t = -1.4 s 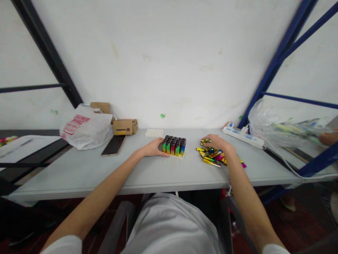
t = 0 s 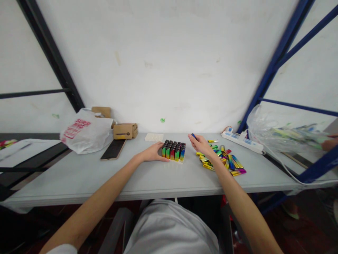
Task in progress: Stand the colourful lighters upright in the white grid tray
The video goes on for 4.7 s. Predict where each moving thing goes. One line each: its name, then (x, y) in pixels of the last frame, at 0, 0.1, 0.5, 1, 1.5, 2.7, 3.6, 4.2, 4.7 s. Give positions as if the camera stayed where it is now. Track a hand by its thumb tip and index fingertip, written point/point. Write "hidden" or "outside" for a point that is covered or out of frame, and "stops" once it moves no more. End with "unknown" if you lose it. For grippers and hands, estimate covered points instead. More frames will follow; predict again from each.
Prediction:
white grid tray filled with lighters: (173, 152) (173, 152) (174, 152) (173, 152) (173, 152) (175, 149) (180, 130) stops
white grid tray: (154, 138) (154, 138) (154, 138) (154, 138) (154, 138) (154, 138) (153, 136) (181, 152) (181, 152)
blue and gold lighter: (182, 155) (182, 154) (182, 154) (182, 154) (182, 154) (184, 151) (187, 130) stops
blue and gold lighter: (195, 138) (195, 139) (193, 141) (192, 142) (190, 145) hidden hidden hidden hidden
green and gold lighter: hidden hidden hidden hidden hidden hidden (205, 145) (204, 147) (199, 136)
left hand: (169, 162)/(169, 147) (169, 162)/(169, 147) (169, 162)/(169, 147) (169, 162)/(169, 147) (169, 161)/(169, 147) (172, 158)/(170, 146) (171, 137)/(163, 130) (178, 159)/(179, 149) (175, 156)/(174, 141)
right hand: (188, 135)/(194, 143) (187, 136)/(194, 145) (186, 139)/(192, 146) (185, 140)/(191, 146) (186, 145)/(191, 149) (195, 147)/(199, 150) (210, 145)/(207, 142) (203, 148)/(200, 148) (195, 133)/(196, 133)

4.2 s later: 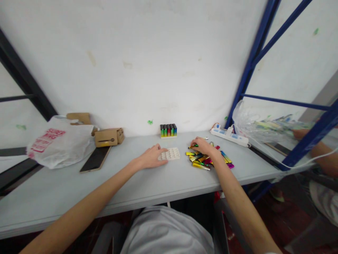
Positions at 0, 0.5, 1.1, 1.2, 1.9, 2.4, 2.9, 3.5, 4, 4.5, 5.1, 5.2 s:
green and gold lighter: (194, 146) (188, 136) (184, 137) (182, 141) (182, 142) (181, 143) (175, 145) (170, 146) (166, 148) stops
green and gold lighter: hidden hidden hidden hidden hidden hidden hidden hidden hidden (191, 151) (183, 140) (183, 139)
left hand: (168, 161)/(169, 151) (165, 159)/(163, 143) (171, 165)/(169, 150) (171, 165)/(170, 150) (168, 166)/(166, 152) (170, 164)/(167, 149) (169, 163)/(169, 148) (171, 165)/(170, 150) (170, 165)/(164, 157) (165, 166)/(166, 154) stops
right hand: (193, 148)/(191, 147) (183, 134)/(184, 133) (178, 134)/(180, 137) (178, 132)/(179, 140) (180, 135)/(183, 147) (180, 138)/(182, 149) (171, 141)/(173, 143) (168, 145)/(172, 145) (182, 139)/(180, 140) (189, 154)/(192, 154) (177, 139)/(181, 139) (178, 136)/(182, 140)

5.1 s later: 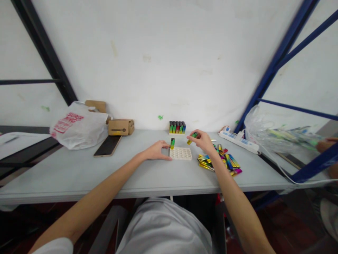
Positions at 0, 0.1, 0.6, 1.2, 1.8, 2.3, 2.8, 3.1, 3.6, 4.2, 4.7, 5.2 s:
green and gold lighter: (192, 138) (192, 137) (191, 137) (195, 139) (180, 146) (175, 148) stops
gold and silver lighter: (213, 140) (213, 140) (213, 140) (213, 140) (213, 140) (213, 140) (213, 140) (209, 139) (201, 126) (191, 141) (189, 137) (188, 138)
right hand: (187, 136)/(190, 137) (188, 133)/(191, 138) (186, 133)/(190, 140) (190, 136)/(193, 142) (178, 142)/(183, 149) (176, 148)/(177, 150) (185, 142)/(185, 144) (209, 140)/(205, 138) (202, 125)/(200, 131) (188, 135)/(185, 144) (184, 136)/(190, 144) (182, 137)/(187, 144)

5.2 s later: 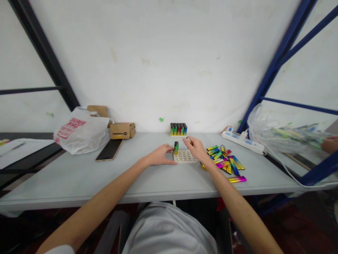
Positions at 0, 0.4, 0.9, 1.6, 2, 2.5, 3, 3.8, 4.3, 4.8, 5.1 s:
gold and silver lighter: (189, 140) (181, 151) (177, 152) stops
green and gold lighter: hidden hidden hidden hidden (210, 146) (199, 138) (200, 141) (196, 143) (197, 139) (199, 141) (195, 142)
right hand: (184, 139)/(189, 146) (177, 146)/(186, 152) (176, 151)/(179, 152) (200, 143)/(200, 143) (207, 150)/(206, 144) (201, 130)/(197, 138) (196, 135)/(194, 141) (191, 139)/(191, 147) (192, 139)/(197, 146) (194, 141)/(200, 146) (189, 140)/(192, 147)

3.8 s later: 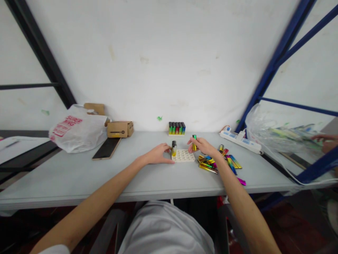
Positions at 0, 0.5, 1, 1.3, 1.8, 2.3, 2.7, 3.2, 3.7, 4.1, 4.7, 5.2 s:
green and gold lighter: (194, 143) (195, 138) (197, 140) (193, 141) (175, 152) stops
green and gold lighter: hidden hidden hidden hidden hidden hidden (207, 150) (206, 148) (199, 140) (197, 139) (193, 137) (187, 141)
right hand: (189, 138)/(189, 146) (190, 138)/(195, 145) (192, 140)/(198, 145) (187, 140)/(190, 146) (175, 151)/(182, 157) (176, 152)/(182, 156) (175, 157)/(177, 160) (205, 153)/(201, 146) (197, 140)/(197, 140) (194, 134)/(195, 139) (187, 135)/(192, 143) (182, 136)/(183, 142)

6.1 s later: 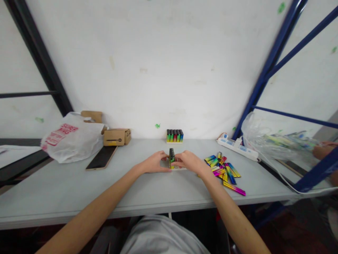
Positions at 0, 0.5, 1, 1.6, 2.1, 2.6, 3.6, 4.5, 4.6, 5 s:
blue and gold lighter: hidden hidden (203, 165) (197, 156) (187, 145) (192, 145) (187, 147) (174, 154) stops
right hand: (171, 165)/(177, 166) (194, 152)/(197, 155) (203, 172)/(200, 167) (198, 159)/(199, 157) (186, 139)/(187, 143) (190, 136)/(193, 148) (185, 139)/(185, 150) (175, 157)/(175, 155) (174, 157)/(174, 155) (190, 154)/(189, 151)

